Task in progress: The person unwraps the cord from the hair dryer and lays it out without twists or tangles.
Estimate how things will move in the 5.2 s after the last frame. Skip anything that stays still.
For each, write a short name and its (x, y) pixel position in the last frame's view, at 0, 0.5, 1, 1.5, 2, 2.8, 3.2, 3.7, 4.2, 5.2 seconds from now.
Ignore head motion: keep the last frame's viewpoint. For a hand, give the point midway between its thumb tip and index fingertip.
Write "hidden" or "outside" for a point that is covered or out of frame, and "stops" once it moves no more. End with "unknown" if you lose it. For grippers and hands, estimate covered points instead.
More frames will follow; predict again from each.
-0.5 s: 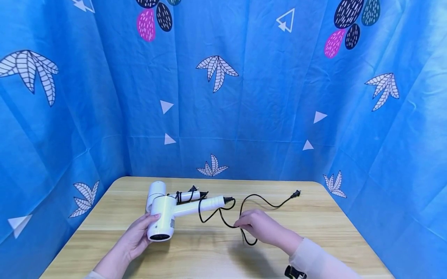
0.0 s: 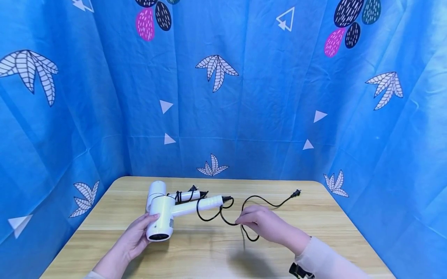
large white hair dryer with black cord: (173, 212) (172, 215) (171, 218) (171, 218) (170, 219) (164, 218) (159, 218) (150, 219) (142, 220) (126, 221)
left hand: (155, 214) (154, 216) (153, 218) (154, 219) (152, 219) (147, 219) (141, 220) (133, 221) (124, 223) (109, 226)
right hand: (236, 225) (238, 213) (243, 201) (247, 191) (255, 188) (269, 195) (276, 200) (281, 204) (286, 209) (291, 216)

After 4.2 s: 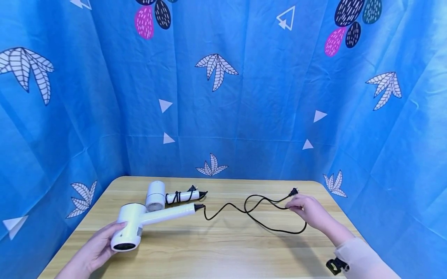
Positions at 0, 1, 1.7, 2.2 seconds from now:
large white hair dryer with black cord: (141, 221) (125, 222) (116, 225) (113, 226)
left hand: (122, 224) (107, 226) (95, 229) (93, 230)
right hand: (286, 209) (291, 216) (295, 224) (299, 230)

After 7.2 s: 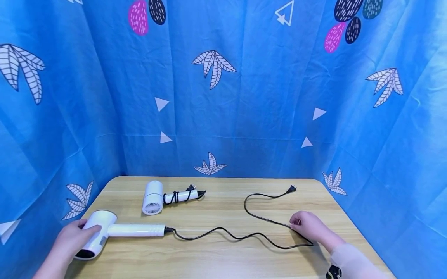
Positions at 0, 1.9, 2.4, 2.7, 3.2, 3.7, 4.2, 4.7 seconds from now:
right hand: (288, 228) (308, 224) (321, 227) (327, 231) (326, 235) (323, 234) (319, 230) (312, 222)

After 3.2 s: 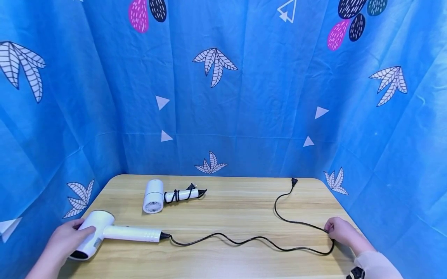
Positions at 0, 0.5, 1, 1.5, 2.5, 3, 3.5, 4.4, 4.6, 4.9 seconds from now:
left hand: (82, 227) (83, 226) (86, 221) (99, 209) (125, 200) (142, 197) (155, 197) (164, 193) stops
right hand: (328, 235) (324, 234) (320, 230) (314, 221) (293, 213) (278, 207) (262, 203) (239, 200) (237, 198) (232, 197)

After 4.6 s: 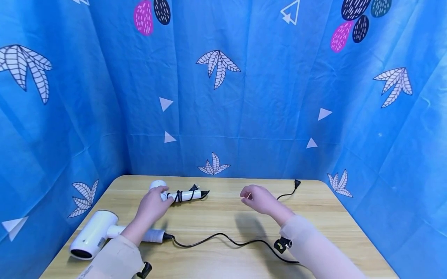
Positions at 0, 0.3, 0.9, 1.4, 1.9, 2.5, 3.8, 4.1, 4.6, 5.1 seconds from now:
left hand: (166, 193) (164, 192) (162, 188) (159, 188) (158, 190) (156, 191) unknown
right hand: (239, 200) (234, 198) (225, 196) (219, 196) (213, 196) (206, 196) (199, 194) (197, 195) (194, 197) (193, 200)

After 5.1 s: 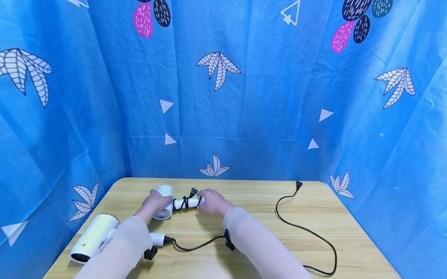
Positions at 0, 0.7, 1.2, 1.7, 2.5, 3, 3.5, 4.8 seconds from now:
small white hair dryer with wrapped cord: (174, 203) (175, 204) (176, 205) (177, 205) (181, 204) (184, 202) (188, 201) (196, 201)
left hand: (157, 196) (159, 198) (160, 200) (162, 200) (166, 200) (169, 197) (173, 196) (182, 194)
right hand: (194, 202) (197, 205) (198, 206) (199, 207) (203, 206) (207, 205) (211, 205) (220, 206)

